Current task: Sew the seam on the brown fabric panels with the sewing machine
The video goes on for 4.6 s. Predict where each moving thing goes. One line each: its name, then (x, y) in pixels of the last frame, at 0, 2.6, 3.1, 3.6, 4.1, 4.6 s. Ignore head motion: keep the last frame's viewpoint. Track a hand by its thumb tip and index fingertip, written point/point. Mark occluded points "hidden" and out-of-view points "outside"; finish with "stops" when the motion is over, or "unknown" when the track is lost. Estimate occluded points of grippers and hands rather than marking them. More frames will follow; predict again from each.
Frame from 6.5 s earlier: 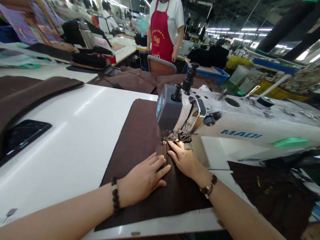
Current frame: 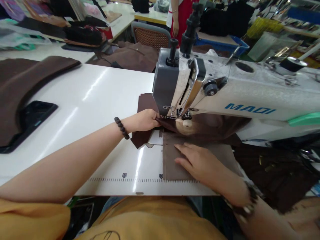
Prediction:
brown fabric panel with zipper: (190, 130) (190, 131) (205, 128) (193, 138) (190, 132) (184, 137)
left hand: (160, 124)/(161, 130) (159, 129)/(164, 128) (167, 124)/(165, 130) (167, 134)/(164, 137) (165, 136)/(163, 137) (167, 146)/(164, 134)
right hand: (181, 161)/(177, 148) (169, 151)/(170, 130) unknown

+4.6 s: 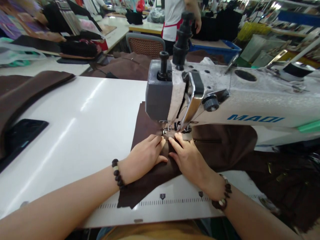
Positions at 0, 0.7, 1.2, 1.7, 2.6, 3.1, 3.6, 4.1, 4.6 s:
brown fabric panel with zipper: (185, 148) (184, 145) (184, 145) (182, 147) (178, 149) (181, 146) stops
left hand: (168, 159)/(163, 145) (166, 157)/(165, 137) (167, 157)/(166, 136) (166, 155)/(166, 136) (167, 157)/(165, 138) (168, 157)/(163, 140) (167, 158)/(164, 138) stops
right hand: (173, 151)/(168, 139) (173, 148)/(167, 136) (172, 147)/(166, 136) outside (191, 153)/(183, 151) (172, 146)/(167, 134) stops

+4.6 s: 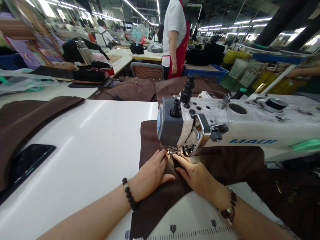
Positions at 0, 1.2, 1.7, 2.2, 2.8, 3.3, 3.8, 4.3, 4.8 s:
brown fabric panel with zipper: (187, 167) (186, 166) (187, 166) (187, 164) (187, 164) (188, 163) (188, 161) (186, 193) (184, 193)
left hand: (174, 179)/(171, 157) (174, 179)/(173, 161) (174, 180)/(173, 160) (173, 179)/(172, 159) (174, 176)/(169, 158) (174, 174)/(169, 159) (173, 172)/(170, 158) (168, 171)/(170, 164) (171, 185)/(174, 166)
right hand: (179, 167)/(171, 156) (178, 165)/(171, 154) (178, 165)/(171, 156) (177, 165)/(172, 155) (177, 162)/(173, 154) (176, 161)/(173, 154) (178, 164)/(175, 154) (183, 172)/(175, 160) (181, 173)/(173, 160)

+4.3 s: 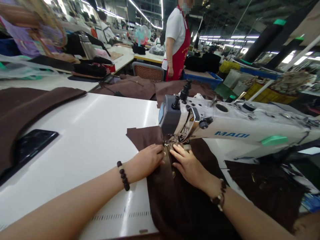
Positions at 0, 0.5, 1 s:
left hand: (164, 160)/(165, 154) (165, 172)/(169, 157) (164, 172)/(169, 156)

